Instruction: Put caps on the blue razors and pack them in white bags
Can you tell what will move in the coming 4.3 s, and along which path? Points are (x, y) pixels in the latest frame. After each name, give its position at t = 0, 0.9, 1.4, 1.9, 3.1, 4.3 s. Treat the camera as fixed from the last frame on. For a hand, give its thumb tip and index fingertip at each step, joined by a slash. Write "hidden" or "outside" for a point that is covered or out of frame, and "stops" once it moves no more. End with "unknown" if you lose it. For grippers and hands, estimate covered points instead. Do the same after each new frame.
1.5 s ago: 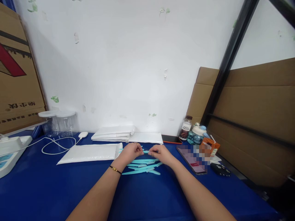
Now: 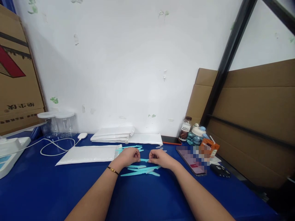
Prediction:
left hand: (138, 159)/(138, 160) (141, 157)/(139, 158) (136, 151)/(135, 147) (140, 155)/(140, 157) (133, 149)/(133, 145) (135, 150)/(135, 151)
right hand: (149, 161)/(151, 160) (147, 157)/(146, 158) (158, 155)/(158, 153) (155, 158)/(156, 157) (158, 152)/(159, 150) (154, 153)/(155, 154)

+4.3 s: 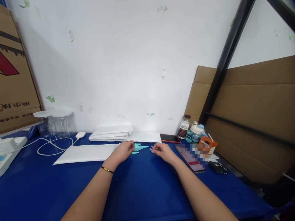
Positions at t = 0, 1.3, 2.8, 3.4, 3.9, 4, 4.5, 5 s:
blue razor: (137, 147) (140, 166) stops
blue razor: hidden (131, 151) (139, 159) stops
blue razor: hidden hidden (134, 153) (139, 149) (141, 155) (142, 161) stops
blue razor: hidden hidden hidden hidden hidden hidden (132, 150) (138, 147)
clear razor cap: hidden hidden hidden hidden hidden hidden (152, 150) (151, 143)
left hand: (133, 149)/(133, 150) (128, 152)/(129, 152) (132, 152)/(132, 154) (137, 147)/(136, 150) (140, 154)/(140, 157) (139, 156)/(139, 159) (130, 150)/(130, 150) (136, 144)/(135, 148)
right hand: (153, 152)/(153, 153) (158, 151)/(160, 151) (166, 154)/(164, 154) (153, 148)/(153, 146) (150, 155)/(149, 153) (151, 155)/(150, 154) (153, 150)/(154, 150) (154, 144)/(152, 144)

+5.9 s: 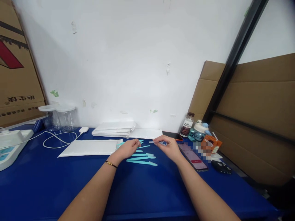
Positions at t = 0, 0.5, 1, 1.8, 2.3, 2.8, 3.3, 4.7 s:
bunch of blue razors: hidden hidden hidden hidden hidden hidden (155, 169) (144, 172)
blue razor: (141, 147) (143, 149) (150, 185) (150, 185) (150, 185) (150, 185) (152, 177) (152, 182)
blue razor: hidden hidden (134, 150) (143, 145) (143, 145) (147, 148) hidden hidden
clear razor cap: (151, 142) (149, 148) (160, 171) (160, 171) (160, 171) (160, 171) hidden hidden
left hand: (140, 144)/(139, 148) (142, 145)/(142, 150) (132, 149)/(133, 148) (142, 144)/(140, 147) (143, 143)/(141, 147) (147, 147)/(145, 150) (154, 183)/(157, 162) (142, 149)/(144, 151)
right hand: (155, 143)/(154, 144) (151, 148)/(150, 149) (168, 145)/(167, 145) (163, 140)/(165, 139) (157, 139)/(158, 143) (155, 141)/(155, 145) (167, 150)/(164, 149) (153, 149)/(155, 148)

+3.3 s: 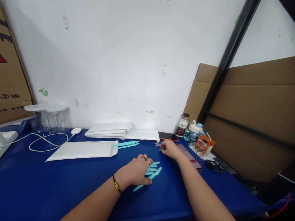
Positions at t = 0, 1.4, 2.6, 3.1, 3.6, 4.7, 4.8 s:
bunch of blue razors: (151, 171) (141, 174) stops
blue razor: hidden (143, 150) (140, 168) (140, 168) hidden hidden hidden
blue razor: hidden hidden (138, 145) (139, 144) (141, 152) (140, 165) (140, 165)
left hand: (151, 186)/(154, 164) (139, 150)/(140, 153) (133, 143)/(133, 146) (133, 143)/(134, 147) (136, 150)/(136, 153) (135, 142)/(135, 146) (137, 142)/(137, 147)
right hand: (164, 151)/(160, 150) (149, 151)/(152, 150) (153, 144)/(153, 146) (153, 144)/(152, 145) (150, 151)/(149, 152) (157, 140)/(157, 137) (159, 138)/(158, 136)

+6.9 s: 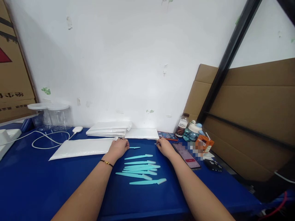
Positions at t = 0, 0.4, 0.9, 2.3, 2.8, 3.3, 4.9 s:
bunch of blue razors: (140, 170) (140, 170) (140, 170) (142, 169) (149, 162) (147, 156) (155, 146)
blue razor: (131, 148) (137, 145) (141, 144) hidden hidden hidden hidden
left hand: (128, 146)/(128, 148) (134, 144)/(133, 147) (137, 143)/(136, 147) (145, 168)/(143, 148) (142, 169)/(144, 158) (143, 161)/(142, 153) (126, 184)/(124, 180)
right hand: (158, 145)/(156, 144) (156, 146)/(154, 144) (152, 142)/(150, 141) (155, 140)/(154, 139) (156, 140)/(155, 139) (160, 135)/(152, 137) (150, 135)/(151, 137)

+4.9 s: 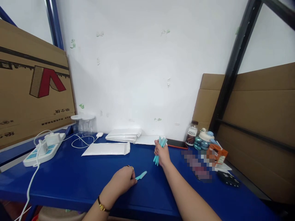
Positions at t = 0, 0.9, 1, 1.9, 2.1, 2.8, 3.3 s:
white padded bag: (107, 149) (109, 148) (108, 150) (139, 141) (141, 141) (145, 142) (137, 137)
bunch of blue razors: (159, 151) (157, 152) (156, 151) (170, 143) (172, 142) (169, 132) (147, 117)
left hand: (135, 181)/(133, 178) (112, 157)/(118, 140) (113, 158)/(117, 142) (143, 151)/(148, 139) (149, 149)/(152, 140) (153, 150)/(153, 135) (145, 139)/(139, 129)
right hand: (156, 141)/(157, 143) (149, 145)/(151, 146) (150, 144)/(150, 147) (172, 136)/(171, 140) (172, 136)/(169, 141) (168, 127)/(163, 131) (140, 119)/(141, 120)

